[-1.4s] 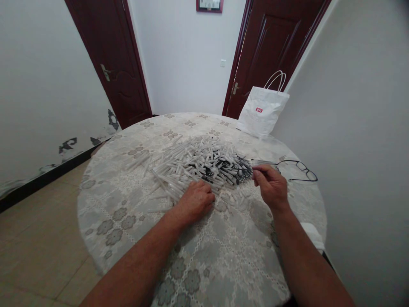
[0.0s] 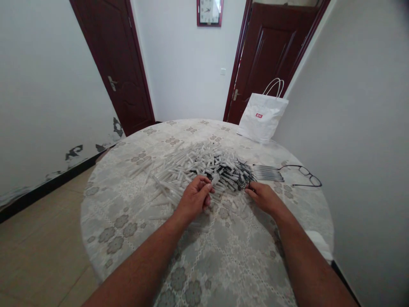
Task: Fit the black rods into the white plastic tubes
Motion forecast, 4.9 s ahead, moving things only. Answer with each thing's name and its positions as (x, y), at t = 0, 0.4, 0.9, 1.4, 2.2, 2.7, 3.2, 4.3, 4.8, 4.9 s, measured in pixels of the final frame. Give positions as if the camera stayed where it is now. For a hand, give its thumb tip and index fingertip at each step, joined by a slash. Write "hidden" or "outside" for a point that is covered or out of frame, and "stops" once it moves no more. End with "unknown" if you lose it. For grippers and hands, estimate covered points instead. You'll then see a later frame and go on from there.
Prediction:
white plastic tube: (212, 184) (207, 189) (201, 180) (202, 179) (209, 184) (214, 189) (202, 177) (196, 177) (203, 179) (203, 179)
thin black rod: (247, 183) (243, 178) (235, 183) (232, 187) (224, 188) (222, 191) hidden hidden hidden hidden
left hand: (213, 185)/(211, 185) (207, 189)/(213, 180) (205, 179)/(207, 175) (202, 176)/(206, 177) (212, 181)/(216, 185) (213, 186)/(220, 192) (197, 176)/(201, 179) (194, 174)/(198, 178) (201, 175)/(205, 179) (202, 176)/(206, 180)
right hand: (247, 190)/(249, 194) (244, 187)/(246, 193) (242, 190)/(242, 194) (241, 193)/(238, 194) (235, 196)/(224, 189) (237, 201)/(224, 190) (229, 184)/(225, 183) (219, 188)/(217, 187) (219, 184)/(221, 181) (219, 184)/(220, 181)

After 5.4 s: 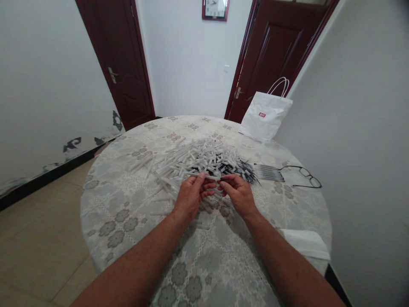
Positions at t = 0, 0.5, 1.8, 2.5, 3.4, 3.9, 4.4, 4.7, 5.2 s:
white plastic tube: (206, 177) (209, 178) (210, 179) (209, 179) (209, 180) (226, 172) (247, 182) (245, 187) (243, 183)
left hand: (206, 174)/(209, 177) (208, 175)/(212, 179) (210, 177)/(214, 180) (209, 176)/(213, 180) (212, 178)/(215, 183) (216, 186)/(217, 185) (225, 209)/(234, 204) (222, 206)/(225, 206) (222, 193)/(222, 188)
right hand: (221, 183)/(222, 180) (224, 183)/(223, 180) (229, 181)/(225, 194) (226, 185)/(224, 184) (227, 183)/(226, 196) (238, 177)/(235, 182) (264, 179)/(260, 176) (261, 183)/(257, 182) (263, 178)/(260, 177)

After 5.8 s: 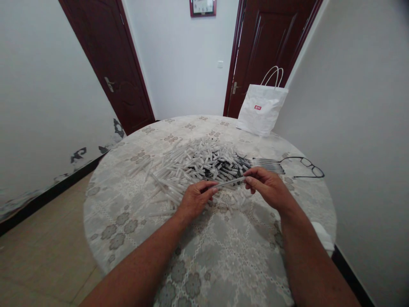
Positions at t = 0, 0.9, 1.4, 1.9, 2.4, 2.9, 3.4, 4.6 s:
white plastic tube: (231, 182) (206, 181) (205, 182) (219, 182) (268, 172) (265, 172) (265, 171) (271, 177)
small clear pen cap: (215, 186) (193, 174) (195, 175) hidden hidden hidden hidden hidden
left hand: (217, 189)/(219, 186) (193, 171)/(193, 169) (195, 171)/(195, 170) (214, 182)/(213, 181) (216, 193)/(219, 192) (215, 197)/(217, 196) (212, 194)/(214, 193) (199, 189)/(204, 188)
right hand: (247, 179)/(245, 178) (222, 191)/(217, 186) (219, 192)/(217, 192) (224, 187)/(222, 185) (281, 175)/(278, 175) (273, 175)/(271, 175) (271, 172)/(270, 172) (249, 176)/(251, 178)

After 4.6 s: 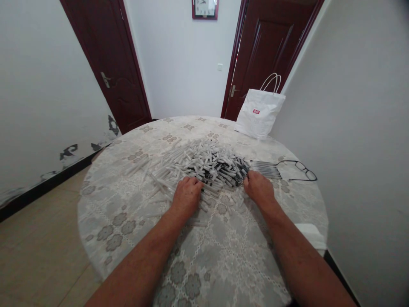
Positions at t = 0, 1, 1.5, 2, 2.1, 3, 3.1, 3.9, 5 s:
thin black rod: hidden (223, 193) (220, 191) (224, 188) (221, 188) (218, 180) (219, 179) (217, 183) (218, 187)
white plastic tube: hidden hidden hidden (177, 198) (178, 197) (180, 176) (187, 170) (181, 168) (201, 179)
left hand: (199, 190)/(204, 189) (221, 199)/(220, 199) (192, 191)/(191, 188) (172, 198)/(170, 199) (173, 198)/(170, 198) (173, 171)/(171, 174) (180, 165)/(177, 166) (174, 164)/(171, 164) (192, 171)/(189, 170)
right hand: (248, 178)/(250, 180) (231, 188)/(230, 189) (224, 183)/(223, 190) (224, 190)/(224, 194) (222, 193)/(222, 195) (225, 194)/(220, 192) (227, 192)/(221, 186) (226, 192)/(222, 191) (225, 193)/(221, 190)

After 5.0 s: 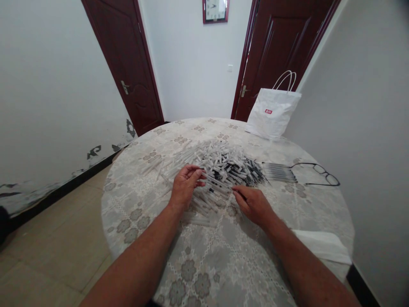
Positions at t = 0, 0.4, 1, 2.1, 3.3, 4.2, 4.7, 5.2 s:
white plastic tube: (211, 179) (217, 181) (217, 190) (194, 172) (199, 173) (203, 176) (206, 178) (207, 179)
left hand: (202, 171)/(199, 170) (208, 174)/(209, 175) (219, 186)/(218, 192) (195, 168)/(195, 172) (200, 171)/(199, 174) (207, 175)/(205, 177) (210, 177)/(208, 179) (210, 177)/(209, 179)
right hand: (235, 194)/(231, 191) (235, 192)/(232, 189) (223, 209)/(228, 212) (219, 185)/(219, 186) (225, 179)/(224, 178) (220, 185)/(220, 183) (222, 182)/(222, 189) (223, 184)/(222, 190)

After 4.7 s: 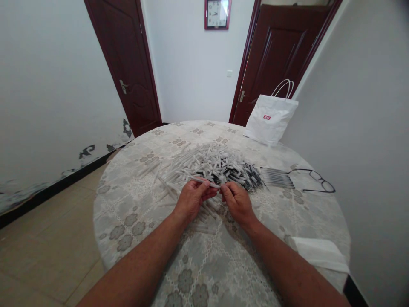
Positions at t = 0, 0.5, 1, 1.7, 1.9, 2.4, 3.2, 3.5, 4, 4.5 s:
white plastic tube: (206, 182) (207, 183) (208, 183) (209, 184) (207, 184) (210, 186) (225, 178) (232, 178) (235, 177) (238, 173)
left hand: (211, 182)/(208, 183) (211, 182)/(209, 183) (211, 182)/(208, 184) (211, 183)/(209, 184) (211, 182)/(209, 185) (214, 186)/(212, 189) (186, 200)/(186, 201) (208, 195)/(209, 191) (223, 203)/(225, 199) (237, 217)/(235, 218)
right hand: (223, 187)/(222, 194) (223, 189)/(221, 195) (224, 189)/(222, 198) (224, 190)/(222, 195) (224, 191)/(222, 196) (226, 186)/(224, 198) (241, 176)/(239, 180) (250, 172)/(247, 177) (250, 172)/(247, 177) (253, 170)/(251, 174)

